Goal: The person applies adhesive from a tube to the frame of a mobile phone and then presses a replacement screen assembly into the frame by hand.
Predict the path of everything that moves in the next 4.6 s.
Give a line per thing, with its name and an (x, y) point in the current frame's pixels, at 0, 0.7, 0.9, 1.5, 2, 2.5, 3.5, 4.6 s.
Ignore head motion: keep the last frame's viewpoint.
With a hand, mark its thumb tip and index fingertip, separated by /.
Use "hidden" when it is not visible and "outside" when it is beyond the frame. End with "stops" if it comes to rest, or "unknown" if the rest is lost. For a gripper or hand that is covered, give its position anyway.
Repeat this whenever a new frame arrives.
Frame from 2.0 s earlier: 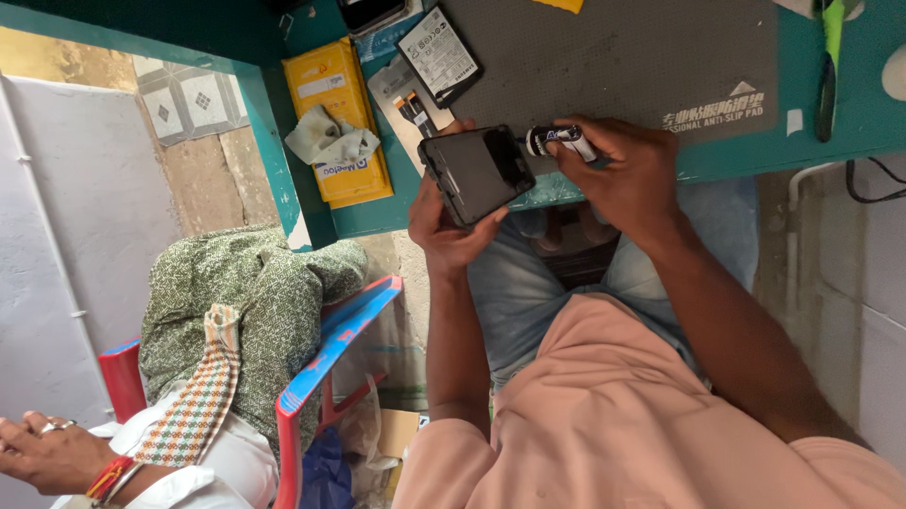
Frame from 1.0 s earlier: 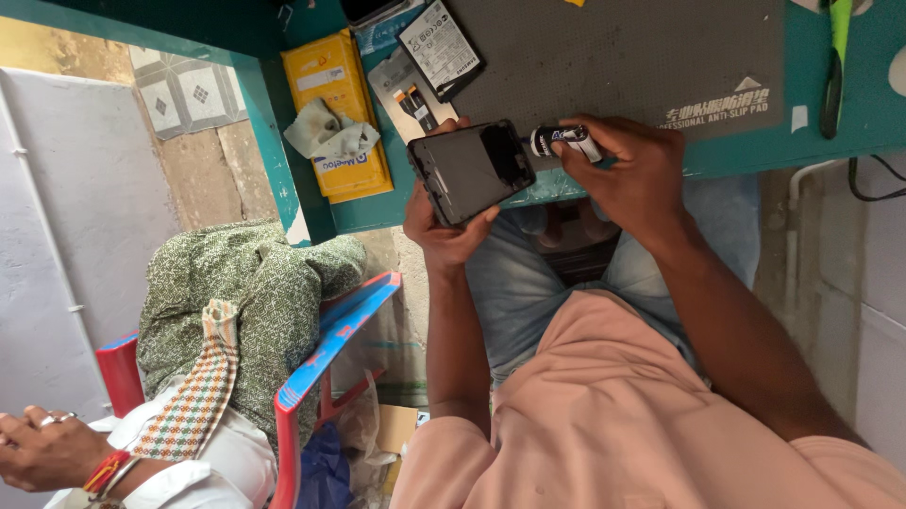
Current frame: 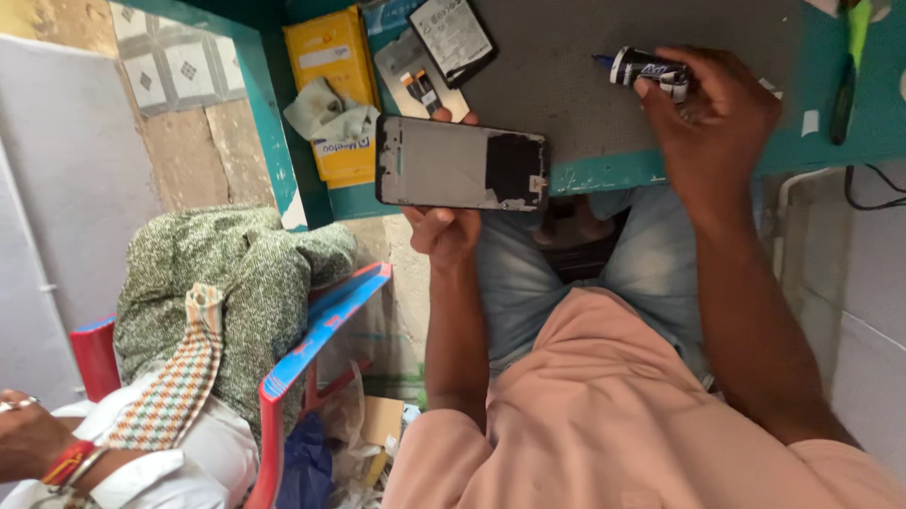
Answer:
black phone frame: (462, 165) (469, 172) (471, 166) (482, 152) (479, 143) (492, 139) stops
dark blue adhesive tube: (651, 72) (654, 77) (657, 73) (611, 173) (603, 163) (595, 166) stops
left hand: (450, 211)/(415, 123) (447, 221)/(441, 130) (452, 217)/(439, 125) (497, 203)/(470, 118) (503, 198)/(476, 121) (521, 193)/(492, 113) stops
right hand: (646, 83)/(663, 57) (644, 90)/(660, 67) (649, 93)/(668, 66) (602, 181)/(619, 154) (595, 173)/(612, 145) (587, 173)/(599, 147) (583, 176)/(594, 147) (582, 180)/(595, 154)

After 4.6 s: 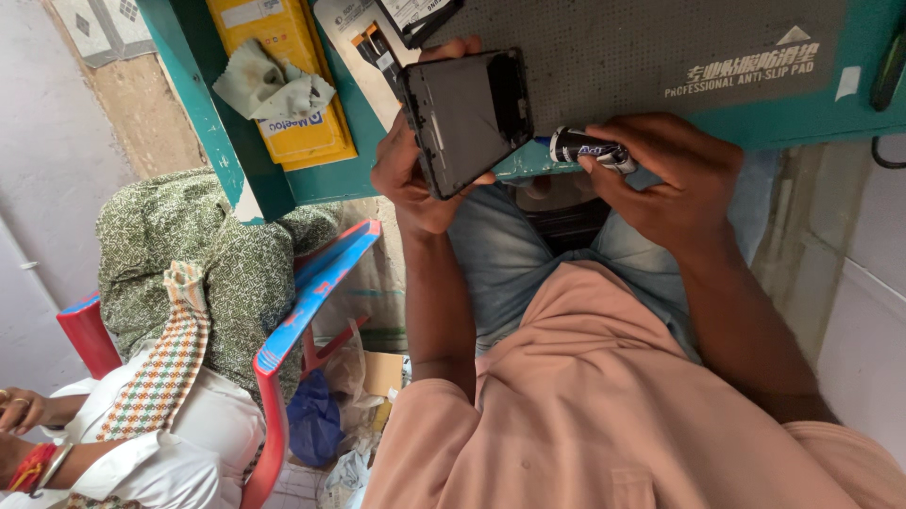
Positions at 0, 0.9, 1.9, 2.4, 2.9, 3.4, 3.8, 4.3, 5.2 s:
black phone frame: (466, 120) (441, 194) (444, 309) (410, 303) (419, 292) (469, 270) (523, 264) (551, 305) (498, 223)
dark blue adhesive tube: (592, 148) (756, 39) outside stops
replacement screen with orange flex cable: (365, 48) (365, 48) (365, 48) (365, 48) (410, 109) (554, 108) (552, 136) stops
black phone battery: (419, 16) (419, 16) (419, 16) (419, 16) (404, 22) (447, 8) stops
left hand: (508, 184)/(461, 86) (417, 246)/(384, 141) (401, 352)/(412, 226) (369, 334)/(394, 227) (366, 309)/(427, 224) (408, 264)/(493, 206) (483, 230)/(562, 216) (542, 239)/(582, 218) (535, 274)/(480, 165)
right hand: (581, 158)/(597, 127) (744, 56)/outside (529, 211)/(509, 218) (401, 151)/(400, 58) (443, 147)/(428, 21) (594, 153)/(600, 6) (603, 258)/(541, 161) (597, 305)/(530, 272) (560, 267)/(589, 65)

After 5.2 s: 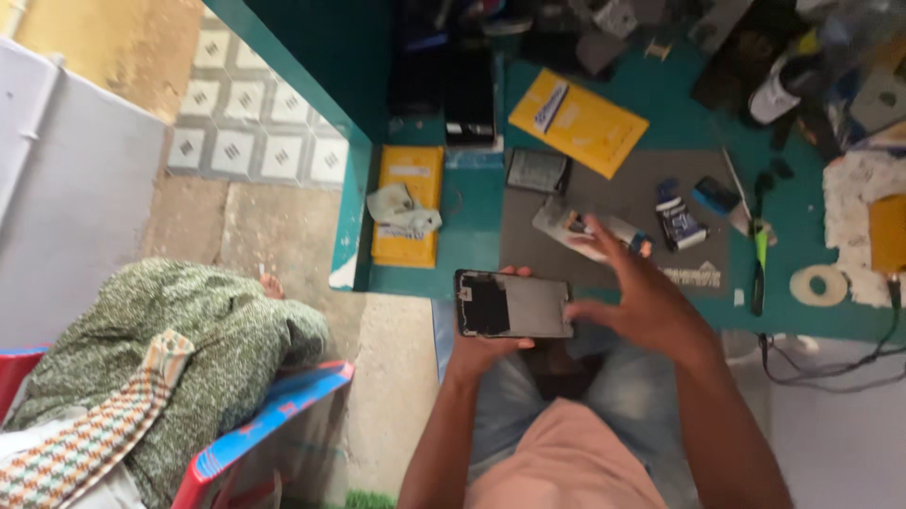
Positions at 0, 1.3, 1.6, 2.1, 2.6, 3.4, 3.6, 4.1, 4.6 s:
black phone frame: (514, 305) (550, 309) (552, 312) (530, 299) (511, 289) (511, 289) (515, 289) (524, 292) (541, 301)
replacement screen with orange flex cable: (587, 230) (603, 263) (621, 267) (633, 256) (626, 286) (625, 293) (621, 296) (619, 311) (606, 307)
left hand: (535, 344)/(508, 269) (536, 342)/(556, 265) (540, 346)/(561, 267) (534, 347)/(539, 265) (528, 340)/(522, 253) (529, 344)/(523, 254) (531, 345)/(527, 253) (542, 351)/(535, 257) (559, 364)/(554, 277)
right hand: (566, 318)/(593, 212) (600, 290)/(608, 243) (657, 275)/(634, 246) (695, 270)/(625, 244) (649, 350)/(651, 291) (643, 358)/(644, 296) (634, 357)/(637, 296) (602, 345)/(631, 284) (574, 345)/(609, 277)

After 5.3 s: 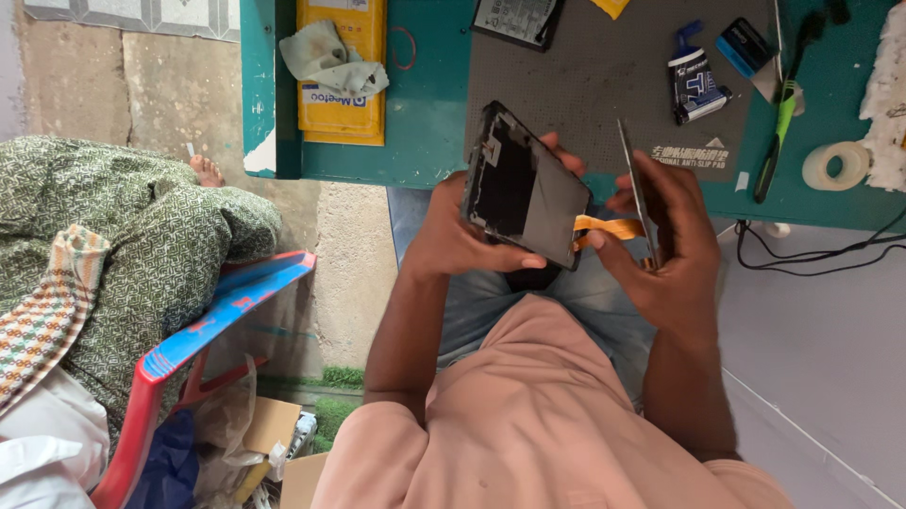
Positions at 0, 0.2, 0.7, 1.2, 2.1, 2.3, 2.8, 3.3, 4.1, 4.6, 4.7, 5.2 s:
black phone frame: (527, 187) (528, 182) (531, 173) (546, 176) (536, 173) (534, 175) (535, 181) (549, 190) stops
replacement screen with orange flex cable: (638, 194) (646, 190) (654, 185) (647, 186) (676, 189) (683, 193) (680, 205) (687, 200) (682, 193) (665, 202) stops
left hand: (546, 266)/(542, 146) (544, 262)/(546, 135) (552, 247)/(549, 124) (568, 251)/(559, 134) (558, 241)/(552, 132) (555, 247)/(551, 129) (557, 257)/(554, 134) (571, 269)/(561, 151) stops
right hand: (588, 235)/(637, 159) (598, 227)/(645, 158) (615, 207)/(663, 154) (631, 198)/(695, 153) (602, 224)/(684, 161) (602, 231)/(683, 169) (610, 227)/(679, 170) (621, 217)/(697, 165) (624, 208)/(702, 166) (599, 223)/(688, 172) (594, 228)/(684, 174) (582, 243)/(674, 176)

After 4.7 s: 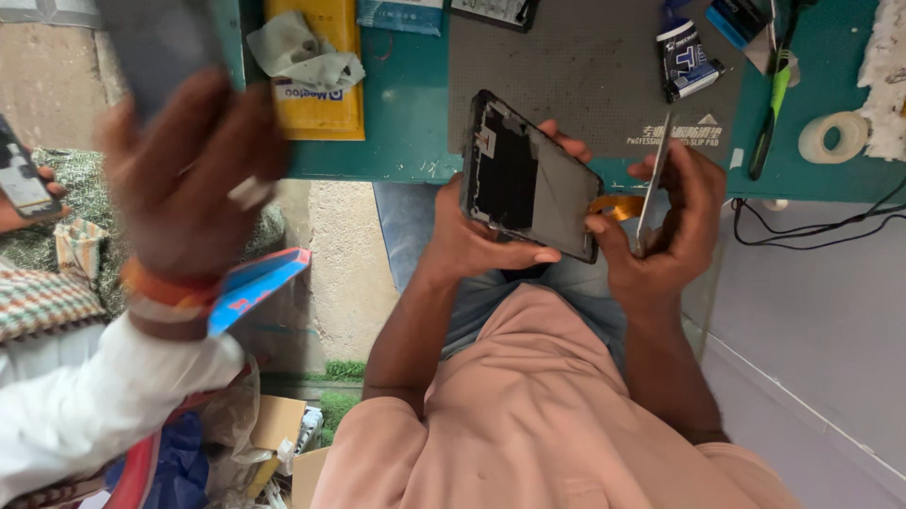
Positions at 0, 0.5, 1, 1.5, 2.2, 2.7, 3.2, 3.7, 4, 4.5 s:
black phone frame: (532, 177) (531, 178) (523, 177) (530, 181) (543, 158) (548, 135) (564, 142) (552, 157) (546, 160) (547, 165)
replacement screen with orange flex cable: (653, 184) (650, 185) (648, 195) (621, 206) (620, 214) (629, 173) (651, 182) (654, 184) (653, 178) (645, 174)
left hand: (562, 257)/(541, 133) (561, 258)/(545, 134) (555, 255)/(536, 131) (559, 264)/(543, 140) (564, 235)/(553, 124) (567, 192)/(554, 107) (577, 214)/(570, 108) (566, 237)/(563, 117) (562, 242)/(557, 121) (563, 247)/(562, 134)
right hand: (583, 214)/(675, 153) (572, 230)/(665, 156) (607, 230)/(656, 157) (599, 220)/(637, 166) (595, 234)/(623, 170) (623, 234)/(632, 150) (630, 212)/(641, 160) (630, 215)/(646, 156) (630, 213)/(645, 154) (624, 212)/(640, 150)

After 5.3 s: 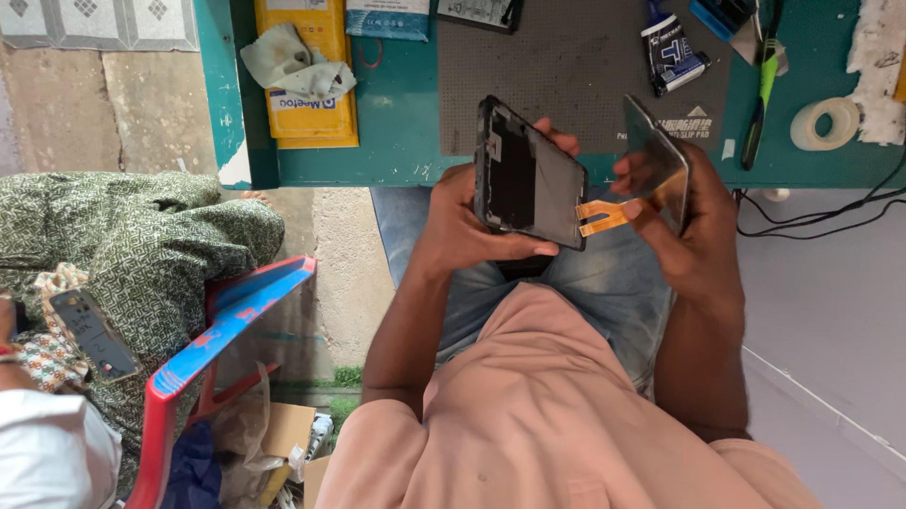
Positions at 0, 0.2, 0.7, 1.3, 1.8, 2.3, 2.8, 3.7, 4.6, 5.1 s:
black phone frame: (531, 175) (531, 177) (542, 184) (537, 181) (542, 173) (542, 181) (546, 190) (549, 189) stops
replacement screen with orange flex cable: (657, 163) (663, 160) (671, 148) (674, 159) (673, 175) (656, 183) (649, 187) (651, 186) (626, 205) (621, 198)
left hand: (557, 254)/(544, 133) (558, 257)/(547, 147) (564, 263)/(564, 179) (561, 261)/(552, 140) (564, 256)/(558, 148) (561, 264)/(563, 170) (562, 271)/(564, 171) (568, 270)/(570, 168) (568, 269)/(566, 162) (569, 271)/(570, 169)
right hand: (630, 203)/(645, 144) (632, 204)/(646, 149) (635, 191)/(649, 158) (632, 195)/(656, 156) (612, 219)/(658, 157) (584, 238)/(641, 159) (583, 242)/(636, 164) (621, 210)/(637, 160) (601, 222)/(627, 166) (592, 224)/(624, 159)

